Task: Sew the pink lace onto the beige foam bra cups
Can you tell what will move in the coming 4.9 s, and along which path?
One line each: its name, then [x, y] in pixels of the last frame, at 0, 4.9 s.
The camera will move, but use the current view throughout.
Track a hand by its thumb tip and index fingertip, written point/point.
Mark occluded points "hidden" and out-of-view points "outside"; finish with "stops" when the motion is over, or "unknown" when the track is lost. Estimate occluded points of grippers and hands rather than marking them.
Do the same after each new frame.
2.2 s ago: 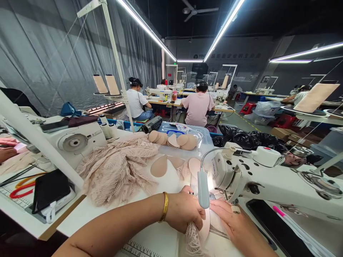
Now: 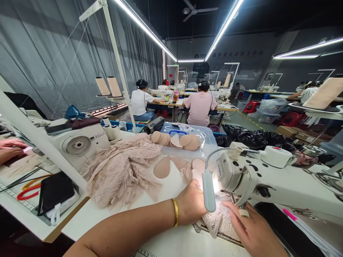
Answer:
pink lace piece: [217, 221] [214, 200]
beige foam bra cup: [214, 196] [201, 175]
left hand: [203, 207]/[202, 210] [199, 176]/[204, 173]
right hand: [231, 212]/[225, 208] [222, 214]/[213, 206]

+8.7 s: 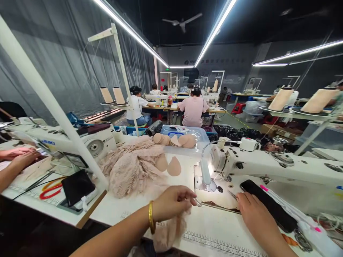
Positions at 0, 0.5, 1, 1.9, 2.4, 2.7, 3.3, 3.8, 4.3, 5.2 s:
pink lace piece: [170, 232] [176, 241] hidden hidden hidden hidden hidden hidden hidden hidden
pink lace piece: hidden hidden [189, 207] [200, 227] [193, 221] [196, 222] [209, 231] [188, 185] [185, 181] [184, 180]
beige foam bra cup: [174, 167] [174, 167] [174, 167] [174, 167] [174, 166] [185, 180] [199, 234] [188, 190] [203, 192] [204, 190]
metal scissors: [236, 198] [203, 213] [239, 213] [253, 209] [253, 209] [253, 209] [253, 209] [253, 209] hidden hidden
left hand: [195, 207]/[195, 198] [202, 228]/[203, 195] [178, 207]/[180, 191] [202, 202]/[198, 196] [180, 174]/[182, 165] [183, 175]/[181, 177] [198, 223]/[198, 203] [185, 194]/[185, 195] [196, 196]/[196, 197] [204, 194]/[200, 196]
right hand: [239, 199]/[237, 203] [206, 217]/[203, 212] [232, 217]/[230, 202] [213, 215]/[210, 215] [203, 191]/[205, 202] [206, 190]/[204, 200] [204, 209]/[207, 216] [209, 201]/[200, 200] [217, 196]/[207, 193] [216, 197]/[209, 196]

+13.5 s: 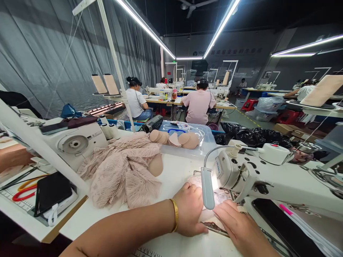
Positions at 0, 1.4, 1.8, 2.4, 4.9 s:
pink lace piece: [214, 207] [215, 213] [215, 215] [215, 210] [196, 178]
beige foam bra cup: [210, 207] [212, 207] [212, 207] [210, 203] [200, 179]
left hand: [208, 232]/[203, 207] [197, 199]/[198, 204] [198, 202]/[203, 204] [198, 202]/[202, 205] [206, 202]/[199, 204]

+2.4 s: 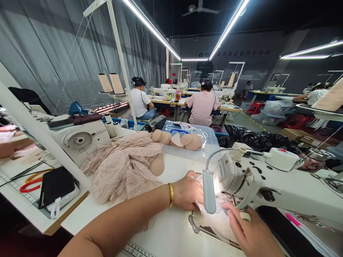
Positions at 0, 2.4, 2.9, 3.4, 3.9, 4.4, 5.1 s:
pink lace piece: [215, 214] [197, 180] [186, 181] stops
beige foam bra cup: [211, 207] [202, 181] [197, 187] stops
pink lace piece: hidden hidden [145, 205] outside outside outside outside
left hand: [198, 205]/[203, 208] [206, 206]/[199, 206] [181, 246]/[180, 218] [149, 239]/[163, 226] [168, 246]/[165, 240] outside/[186, 250] [179, 212]/[173, 200]
right hand: [233, 214]/[225, 206] [227, 217]/[216, 208] unknown

